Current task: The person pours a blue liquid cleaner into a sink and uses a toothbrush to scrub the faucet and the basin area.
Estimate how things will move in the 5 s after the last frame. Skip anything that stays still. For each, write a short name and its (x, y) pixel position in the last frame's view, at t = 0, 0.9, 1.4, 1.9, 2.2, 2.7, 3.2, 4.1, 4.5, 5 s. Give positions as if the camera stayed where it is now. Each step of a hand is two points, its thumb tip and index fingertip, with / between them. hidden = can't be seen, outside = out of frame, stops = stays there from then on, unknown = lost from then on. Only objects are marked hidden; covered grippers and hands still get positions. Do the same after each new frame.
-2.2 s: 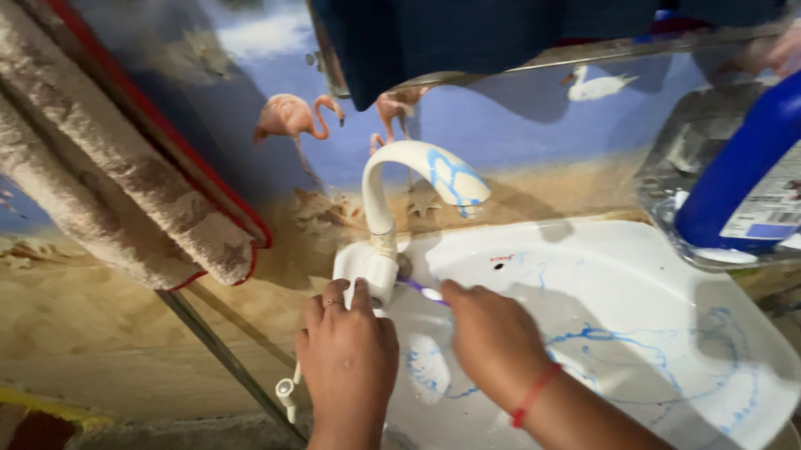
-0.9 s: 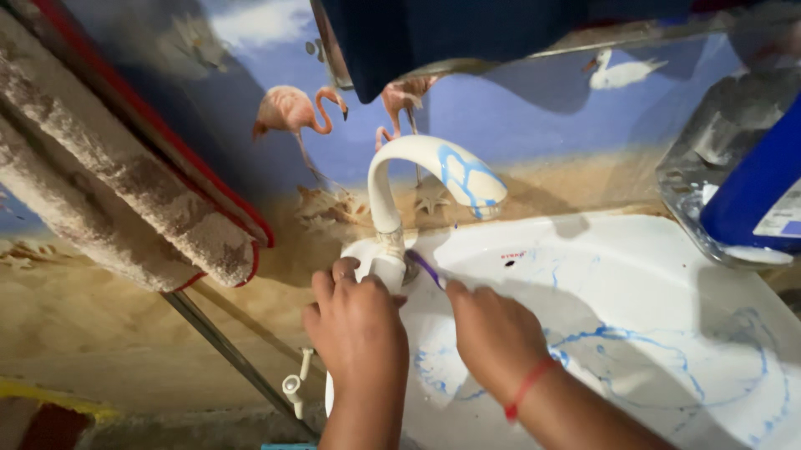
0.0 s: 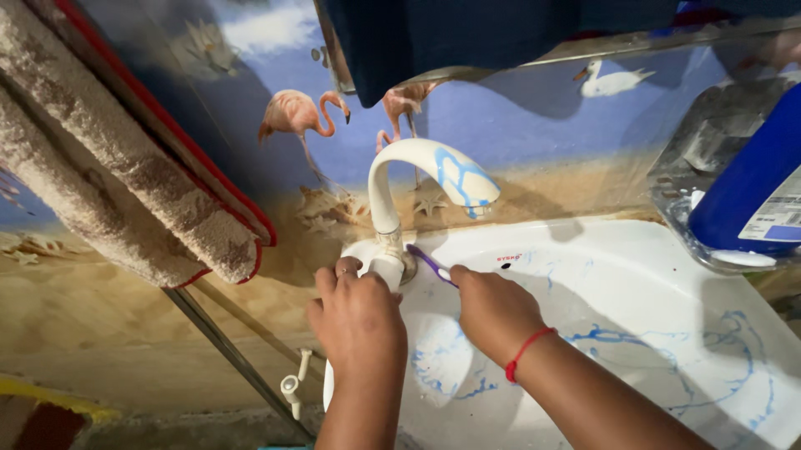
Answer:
purple and white toothbrush: (442, 271) (451, 279) (441, 277) (433, 274) (424, 300) (426, 292) (429, 292) (444, 258) (441, 273) (440, 270)
white curved faucet: (400, 188) (404, 214) (397, 213) (399, 211) (398, 207) (396, 206) (388, 207) (376, 211) (375, 219) (375, 219)
left hand: (396, 301)/(379, 288) (374, 294)/(353, 278) (362, 289)/(350, 269) (356, 288)/(357, 282) (358, 287)/(358, 282) (375, 288)/(356, 263) (371, 291)/(351, 261) (370, 287)/(353, 253) (371, 287)/(372, 277) (371, 283)/(370, 271)
right hand: (477, 300)/(460, 288) (488, 307)/(471, 294) (463, 299)/(454, 292) (467, 300)/(450, 288) (469, 329)/(451, 312) (472, 313)/(450, 303) (475, 308)/(452, 303) (473, 280)/(446, 254) (477, 310)/(449, 282) (477, 298)/(448, 279)

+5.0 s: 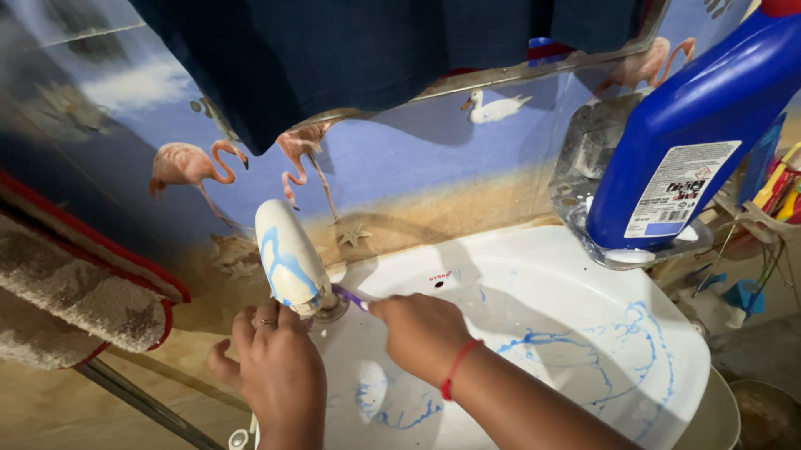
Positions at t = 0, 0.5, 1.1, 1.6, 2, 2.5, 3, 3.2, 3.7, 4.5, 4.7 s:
purple and white toothbrush: (362, 304) (361, 303) (379, 315) (390, 301) (390, 309) (377, 289) (379, 315) (376, 308) (339, 329) (350, 329) (359, 341)
white curved faucet: (290, 260) (290, 257) (302, 251) (309, 251) (312, 252) (310, 251) (307, 249) (312, 253) (313, 247) (317, 250) (319, 252)
left hand: (293, 327)/(291, 314) (300, 325)/(282, 303) (306, 326)/(286, 295) (303, 325)/(283, 297) (303, 325)/(280, 295) (299, 323)/(278, 295) (297, 324)/(276, 296) (307, 330)/(270, 297) (302, 358)/(248, 314) (286, 333)/(268, 321) (286, 335)/(266, 322)
right hand: (400, 327)/(372, 310) (392, 330)/(375, 313) (427, 349)/(392, 322) (434, 333)/(402, 304) (439, 336)/(402, 309) (410, 302)/(378, 288) (423, 341)/(389, 319) (421, 334)/(383, 310) (401, 364)/(353, 326) (358, 351)/(348, 319) (370, 359)/(360, 332)

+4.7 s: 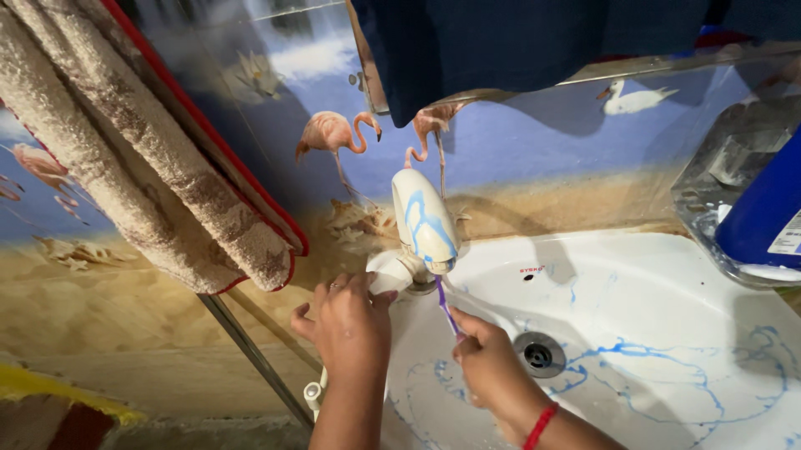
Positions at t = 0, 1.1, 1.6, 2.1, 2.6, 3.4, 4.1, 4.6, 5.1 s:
purple and white toothbrush: (449, 316) (453, 307) (430, 327) (432, 308) (443, 382) (453, 306) (434, 343) (440, 345) (435, 332)
left hand: (386, 297)/(369, 284) (391, 297)/(370, 278) (392, 300)/(370, 277) (391, 296)/(368, 273) (390, 298)/(368, 279) (390, 300)/(366, 279) (388, 297)/(367, 274) (386, 302)/(368, 279) (352, 328)/(331, 309)
right hand: (461, 334)/(450, 308) (495, 328)/(465, 308) (472, 342)/(443, 327) (472, 322)/(445, 317) (491, 364)/(473, 366) (488, 329)/(461, 317) (468, 353)/(444, 341) (474, 348)/(442, 333) (465, 340)/(440, 327)

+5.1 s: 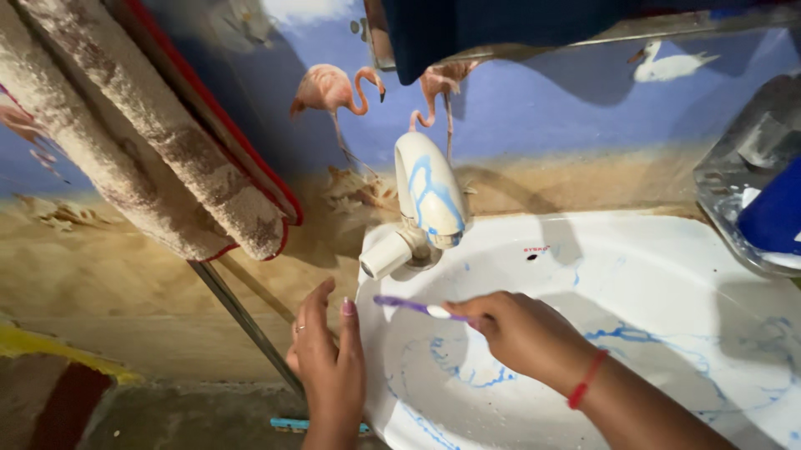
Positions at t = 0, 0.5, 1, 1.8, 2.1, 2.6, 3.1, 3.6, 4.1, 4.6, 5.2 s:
purple and white toothbrush: (434, 311) (421, 340) (473, 376) (535, 397) (519, 399) (535, 315) (504, 342) (501, 362) (465, 379) (452, 371) (464, 336)
left hand: (348, 304)/(327, 283) (293, 357)/(305, 316) (428, 330)/(402, 298) (452, 258)/(412, 231) (434, 238)/(402, 203) (422, 261)/(403, 229) (427, 256)/(405, 229) (425, 258)/(404, 233) (418, 262)/(402, 229) (415, 266)/(408, 229) (420, 262)/(414, 223)
right hand: (465, 321)/(439, 307) (470, 351)/(450, 348) (517, 384)/(485, 381) (595, 413)/(562, 399) (572, 400)/(538, 392) (570, 317)/(559, 318) (551, 357)/(529, 345) (554, 365)/(531, 351) (526, 379)/(501, 369) (500, 367)/(479, 354) (501, 333)/(491, 324)

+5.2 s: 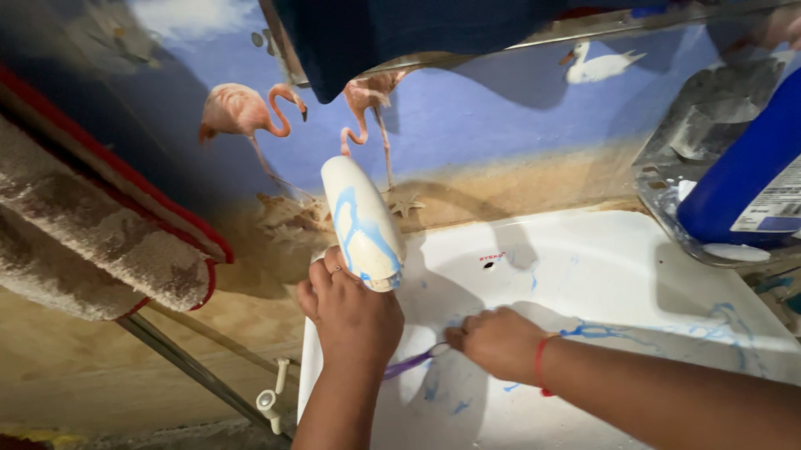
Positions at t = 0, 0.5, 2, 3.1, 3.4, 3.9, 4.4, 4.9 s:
purple and white toothbrush: (432, 352) (457, 289) (451, 286) (538, 272) (572, 302) (559, 262) (582, 283) (550, 244)
left hand: (373, 285)/(362, 244) (371, 287)/(355, 250) (370, 290)/(354, 249) (487, 315)/(425, 250) (492, 320)/(431, 254) (493, 316)/(438, 263) (475, 311)/(427, 257) (460, 313)/(415, 260)
right hand: (470, 346)/(458, 335) (501, 282)/(495, 274) (489, 293)/(492, 286) (595, 325)/(556, 283) (635, 323)/(589, 300) (619, 267)/(598, 266) (625, 264)/(606, 265) (592, 246)/(591, 250)

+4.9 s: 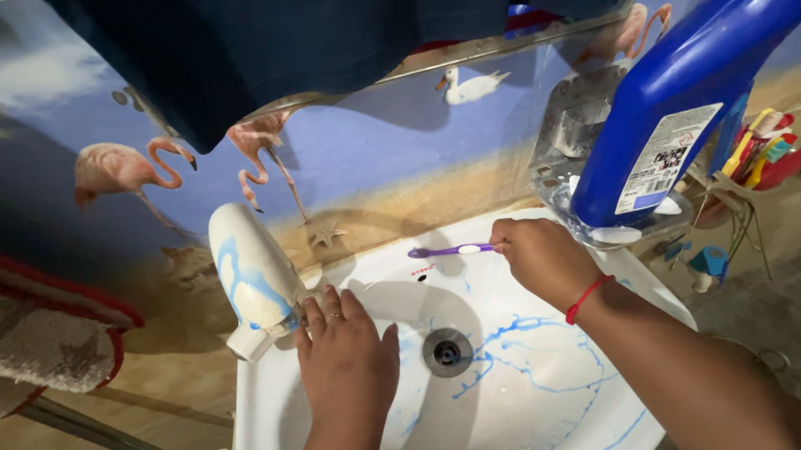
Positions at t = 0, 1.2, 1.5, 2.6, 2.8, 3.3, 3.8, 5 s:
purple and white toothbrush: (464, 250) (457, 276) (439, 284) (421, 293) (429, 294) (432, 290) (415, 264) (441, 300)
left hand: (389, 330)/(339, 287) (403, 316)/(376, 257) (384, 329)/(358, 270) (337, 318)/(334, 291) (307, 310)/(285, 296) (328, 323)/(293, 288) (360, 285)/(361, 260) (358, 304)/(346, 290)
right hand: (499, 246)/(501, 249) (481, 267)/(484, 269) (466, 272)/(468, 273) (448, 270)/(442, 274) (456, 272)/(448, 275) (454, 272)/(450, 274) (443, 267)/(446, 268) (471, 286)/(469, 292)

